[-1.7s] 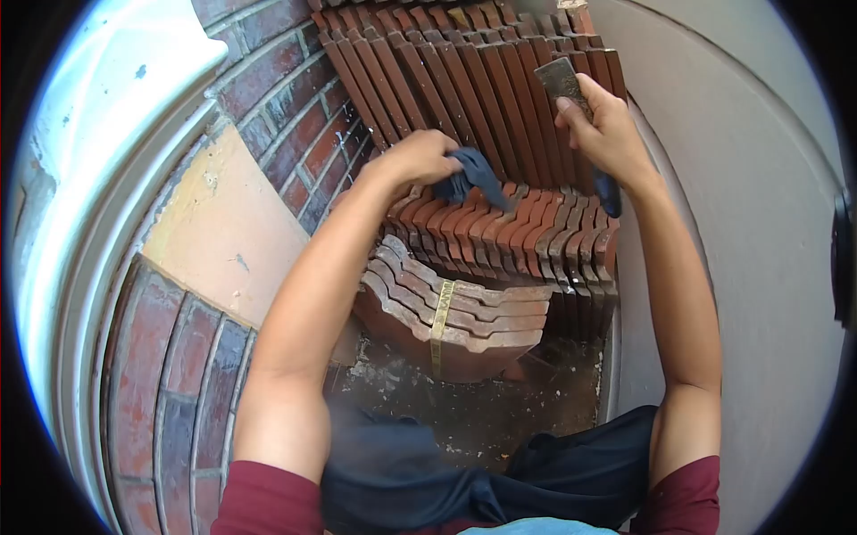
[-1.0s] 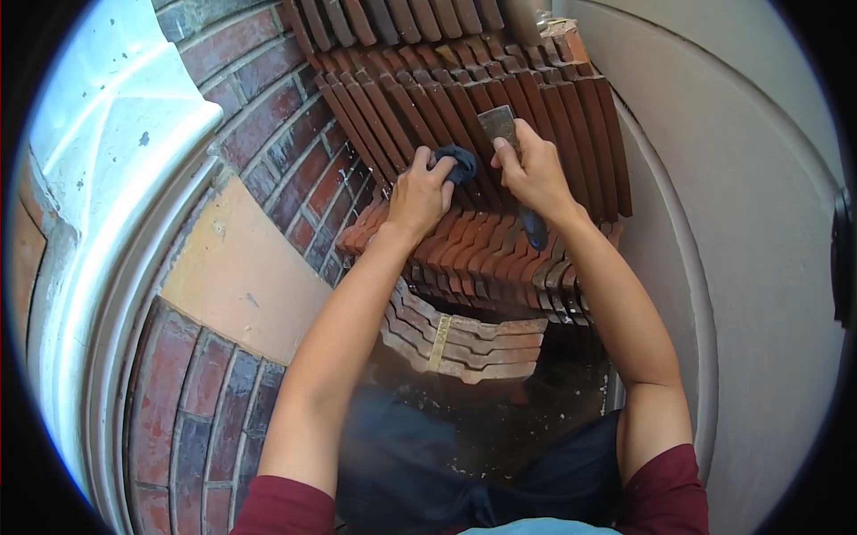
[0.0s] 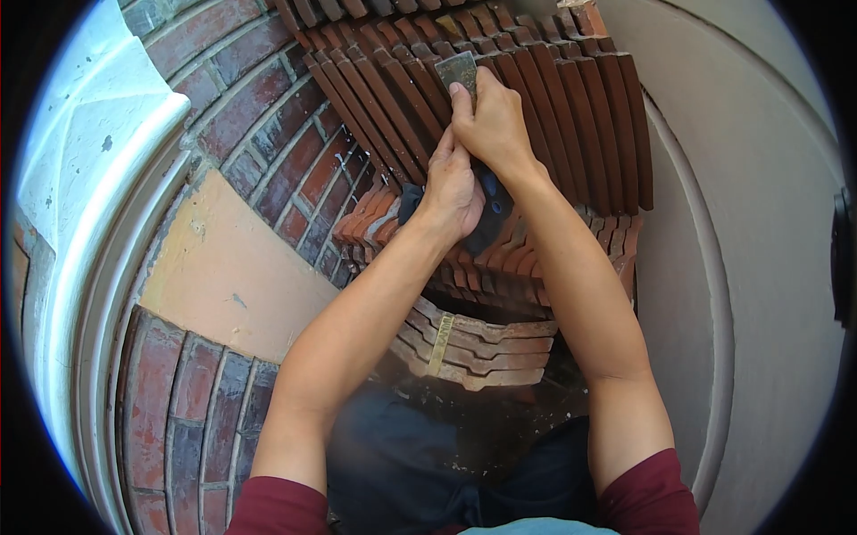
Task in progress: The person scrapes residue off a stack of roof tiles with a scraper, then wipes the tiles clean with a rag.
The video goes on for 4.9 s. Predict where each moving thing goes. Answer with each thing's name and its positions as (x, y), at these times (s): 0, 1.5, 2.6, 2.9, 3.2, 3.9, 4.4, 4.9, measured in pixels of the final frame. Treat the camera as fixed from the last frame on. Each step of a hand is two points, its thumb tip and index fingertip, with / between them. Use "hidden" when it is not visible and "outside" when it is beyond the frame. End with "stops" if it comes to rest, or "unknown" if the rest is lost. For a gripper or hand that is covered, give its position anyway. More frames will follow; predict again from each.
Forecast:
metal scraper with blue and black handle: (475, 131) (471, 135) (460, 129) (458, 121) (459, 121) (464, 115) (486, 55) (479, 44)
left hand: (469, 119)/(480, 107) (463, 145)/(491, 156) (450, 144)/(462, 132) (448, 136)/(462, 123) (451, 138)/(464, 127) (454, 135)/(480, 132) (508, 199)/(498, 156) (497, 224)/(495, 191)
right hand: (454, 83)/(471, 93) (448, 88)/(450, 96) (436, 84)/(443, 91) (435, 75)/(440, 81) (433, 79)/(442, 86) (435, 68)/(446, 74) (429, 49)/(445, 41) (423, 43)/(435, 35)

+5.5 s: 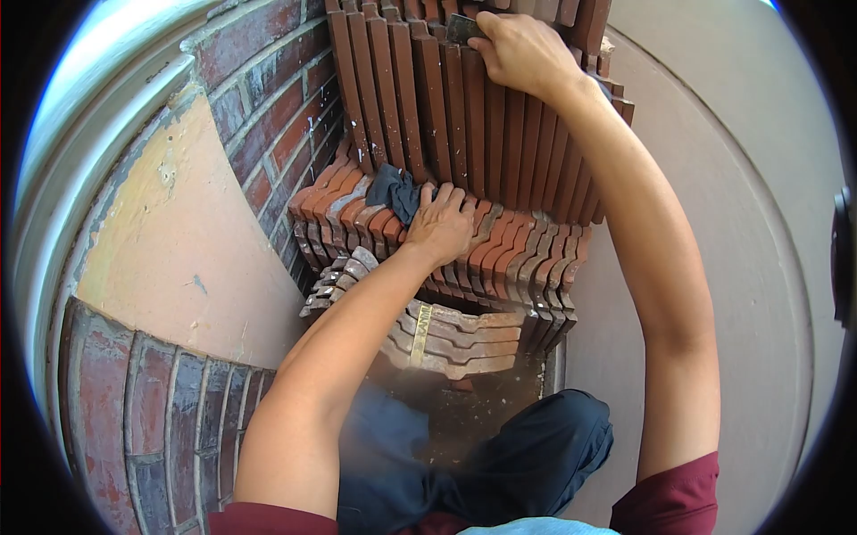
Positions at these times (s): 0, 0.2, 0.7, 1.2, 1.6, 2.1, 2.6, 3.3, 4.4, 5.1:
metal scraper with blue and black handle: (526, 56) (530, 59) (525, 48) (526, 84) (519, 116) (458, 167) (408, 144) (435, 130) stops
left hand: (468, 221)/(468, 201) (467, 221)/(466, 206) (468, 221)/(465, 211) (468, 221)/(464, 210) (468, 221)/(465, 211) (434, 137)/(443, 136) (397, 95)/(404, 103) (442, 84)/(431, 96) (452, 88)/(437, 93) (449, 82)/(435, 88)
right hand: (480, 35)/(485, 31) (480, 38)/(487, 33) (472, 35)/(477, 28) (482, 51)/(501, 53) (482, 88)/(498, 86) (447, 138)/(475, 108) (414, 147)/(438, 127) (433, 156)/(434, 165) stops

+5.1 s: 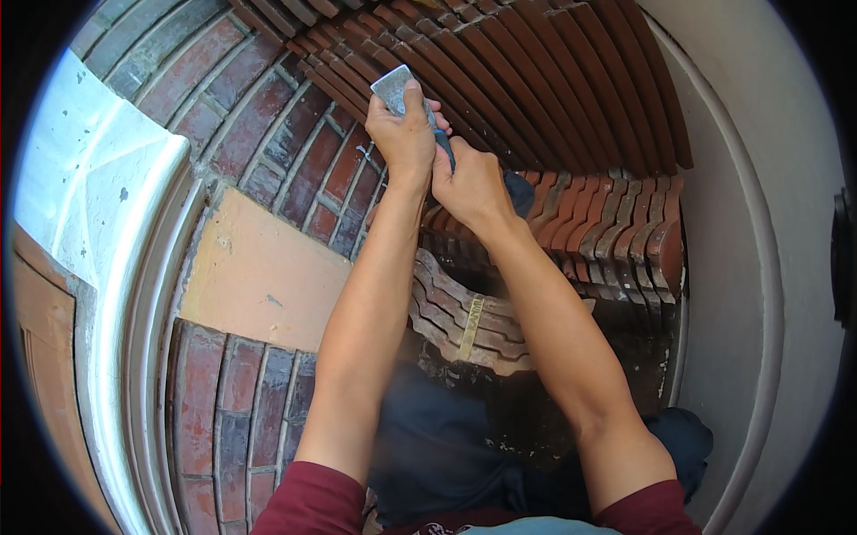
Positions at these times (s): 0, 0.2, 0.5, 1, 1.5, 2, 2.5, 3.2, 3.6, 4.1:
metal scraper with blue and black handle: (426, 126) (426, 126) (426, 127) (434, 122) (429, 122) (436, 121) (483, 109) (527, 78) (521, 94) (496, 119)
dark blue-grey rag: (516, 194) (516, 194) (516, 194) (516, 194) (516, 194) (516, 194) (492, 200) (485, 141) (472, 117) (465, 123)
left hand: (414, 79)/(412, 89) (417, 78)/(412, 89) (415, 78)/(411, 89) (416, 78)/(410, 85) (408, 73)/(407, 82) (417, 75)/(415, 83) (483, 179)/(477, 168) (460, 125)/(451, 130) (435, 92)/(424, 96) (430, 93)/(420, 98)
right hand: (436, 149)/(447, 158) (436, 147)/(445, 157) (434, 144)/(440, 155) (437, 137)/(452, 165) (434, 141)/(451, 149) (443, 145)/(458, 149) (486, 113)/(492, 151) (526, 87)/(516, 128) (520, 102)/(516, 140) (493, 131)/(502, 151)

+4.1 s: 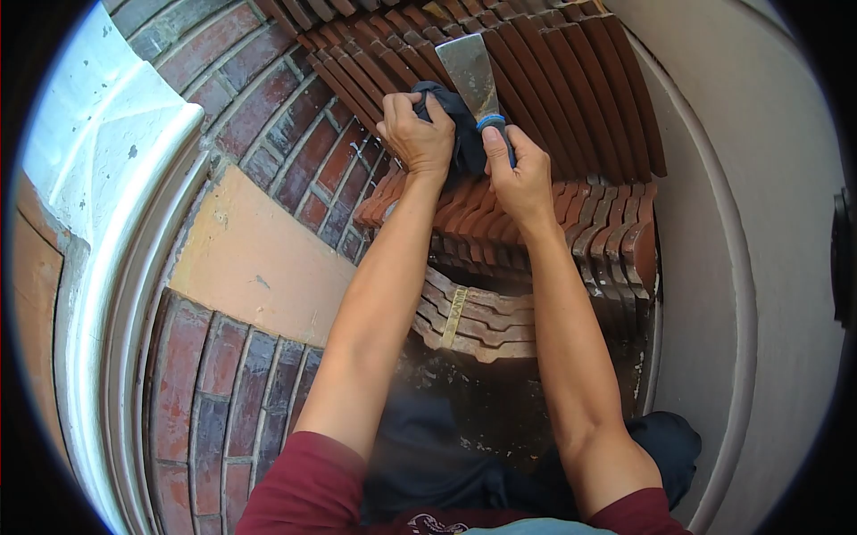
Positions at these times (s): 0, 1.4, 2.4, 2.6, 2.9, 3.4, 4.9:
metal scraper with blue and black handle: (489, 120) (477, 136) (487, 140) (486, 140) (482, 138) (479, 142) (476, 143)
dark blue-grey rag: (454, 130) (443, 132) (443, 137) (440, 127) (443, 129) (441, 129) (429, 114)
left hand: (429, 95)/(419, 98) (408, 75)/(407, 86) (402, 82)/(404, 98) (401, 71)/(401, 88) (410, 76)/(410, 90) (404, 74)/(409, 88) (403, 49)/(399, 67)
right hand: (485, 130)/(492, 151) (474, 145)/(482, 163) (483, 149)/(490, 166) (483, 149)/(490, 166) (480, 148)/(487, 163) (476, 151)/(483, 167) (472, 153)/(483, 166)

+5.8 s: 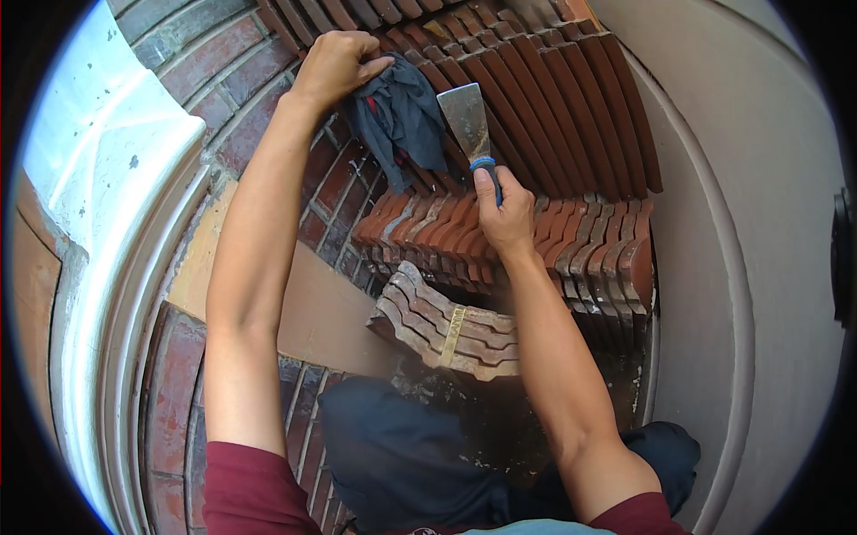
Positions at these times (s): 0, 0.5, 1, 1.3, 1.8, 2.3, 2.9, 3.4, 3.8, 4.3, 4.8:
metal scraper with blue and black handle: (481, 160) (481, 165) (479, 163) (473, 162) (482, 164) (479, 166) (482, 165) (482, 173) (578, 120) (639, 138) hidden
dark blue-grey rag: (398, 116) (397, 115) (398, 121) (402, 120) (406, 126) (406, 125) (413, 123) (439, 157) (406, 132) (426, 157) (424, 141)
left hand: (390, 59)/(362, 55) (386, 53)/(365, 57) (396, 60)/(368, 54) (399, 60)/(378, 56) (385, 60)/(375, 62) (391, 57)/(383, 52) (400, 59)/(392, 50) (426, 112)/(433, 107) (369, 82)/(374, 76) (414, 74)/(407, 72) (385, 60)/(380, 65)
right hand: (478, 170)/(486, 184) (477, 172)/(487, 188) (476, 170)/(486, 188) (470, 172)/(481, 188) (479, 173)/(486, 189) (477, 173)/(484, 189) (479, 173)/(486, 189) (479, 180)/(487, 192) (547, 100)/(547, 116) unknown

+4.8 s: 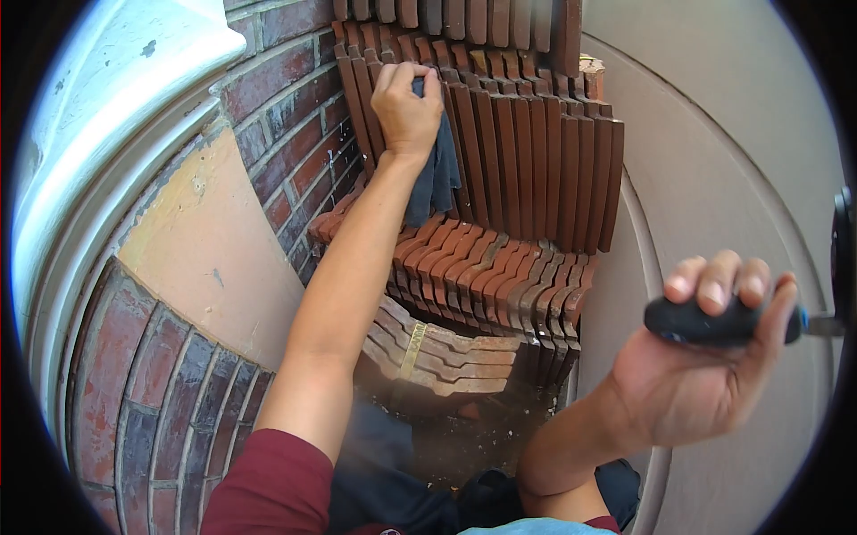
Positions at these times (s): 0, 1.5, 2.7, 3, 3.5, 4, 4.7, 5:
metal scraper with blue and black handle: (783, 322) (692, 202) (673, 192) (668, 187) (620, 179) (487, 207) (455, 189) (454, 186)
dark blue-grey rag: (435, 158) (434, 136) (428, 128) (431, 131) (455, 148) (457, 235) (431, 242) (431, 242)
left hand: (431, 69)/(424, 72) (426, 74)/(425, 70) (416, 109)/(425, 98) (418, 93)/(425, 84) (441, 98)/(443, 94) (463, 205)/(461, 199) (438, 134)/(441, 147) (436, 131)/(439, 143)
right hand: (791, 306)/(771, 283) (657, 188)/(655, 181) (623, 178)/(628, 178) (623, 170)/(627, 175) (574, 173)/(580, 182) (479, 209)/(489, 199) (449, 195)/(460, 180) (447, 191)/(457, 177)

